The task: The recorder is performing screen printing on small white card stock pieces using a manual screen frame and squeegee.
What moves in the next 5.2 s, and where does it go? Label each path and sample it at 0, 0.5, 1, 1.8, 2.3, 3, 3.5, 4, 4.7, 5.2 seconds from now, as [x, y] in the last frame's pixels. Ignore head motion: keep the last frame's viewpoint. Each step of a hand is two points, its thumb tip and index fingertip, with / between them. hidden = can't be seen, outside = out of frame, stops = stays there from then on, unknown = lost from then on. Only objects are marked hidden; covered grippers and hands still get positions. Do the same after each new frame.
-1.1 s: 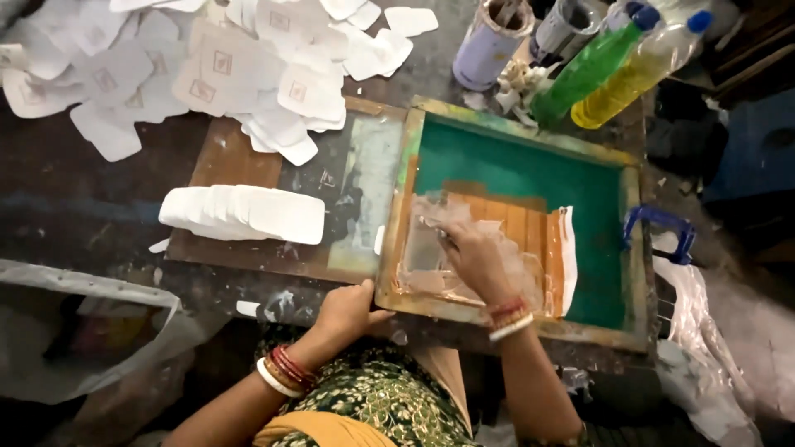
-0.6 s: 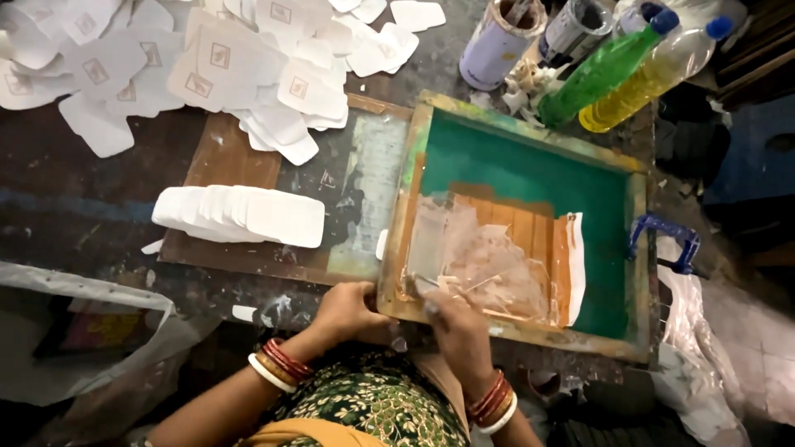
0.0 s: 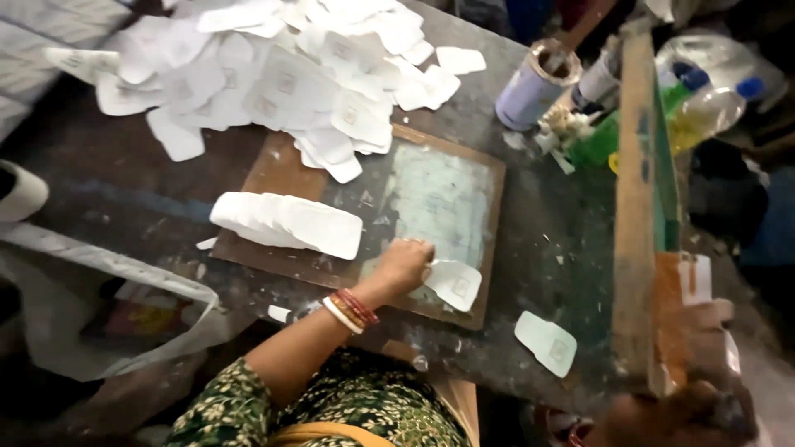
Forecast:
wooden screen frame with green mesh: [648, 217] hidden hidden [605, 234] [542, 278] [613, 213] [622, 214] [634, 215] [599, 222] [545, 279]
small ink-covered squeegee: [730, 407] hidden hidden [631, 383] [462, 250] [656, 384] [675, 390] [700, 397] [627, 380] [463, 251]
small white card: [327, 230] [333, 218] [413, 263] [430, 270] [430, 270] [439, 274] [291, 71] hidden hidden hidden
small white card: hidden hidden [322, 229] [322, 229] [322, 229] [322, 229] [321, 220] [411, 262] [424, 271] [424, 271]
left hand: [426, 265]/[423, 251] [356, 258]/[357, 238] [423, 292]/[433, 283] [451, 364]/[459, 358] [406, 351]/[384, 332] [424, 273]/[429, 252] [346, 225]/[342, 201] [425, 295]/[435, 282] [447, 345]/[460, 338] [407, 351]/[384, 335]

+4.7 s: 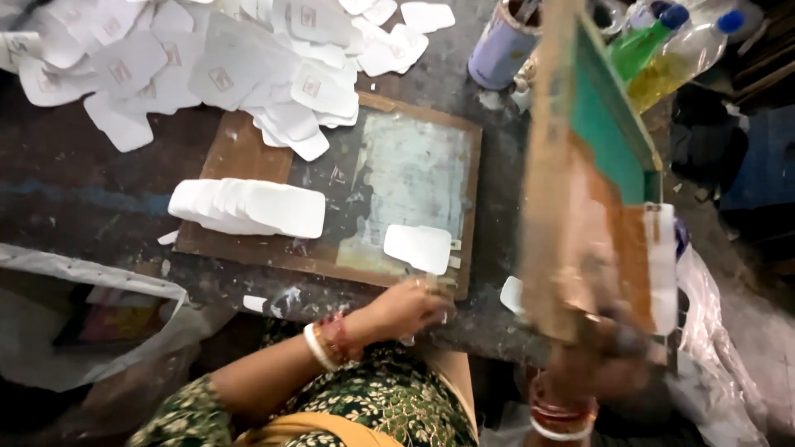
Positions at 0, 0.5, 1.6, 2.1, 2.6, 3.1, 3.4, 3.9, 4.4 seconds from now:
wooden screen frame with green mesh: [590, 174] [535, 237] [642, 178] [647, 183] [652, 188] [657, 193] [622, 210] [541, 250] [532, 242]
small ink-covered squeegee: [624, 335] [449, 216] [717, 371] [716, 375] [715, 378] [713, 381] [624, 346] [498, 300] [458, 224]
small white card: [417, 247] [417, 247] [427, 215] outside stops
small white card: [287, 210] [287, 210] [287, 210] [301, 205] [429, 233] [447, 254] [437, 285] stops
left hand: [439, 314]/[453, 305] [400, 323]/[375, 309] [397, 198]/[391, 192] [327, 236]/[331, 215] [439, 254]/[449, 242] [446, 273]/[457, 265] [444, 305]/[458, 301] [402, 318]/[379, 302] [386, 301]/[376, 287]
right hand: [601, 320]/[607, 307] [448, 245]/[444, 232] [671, 334]/[715, 344] unknown

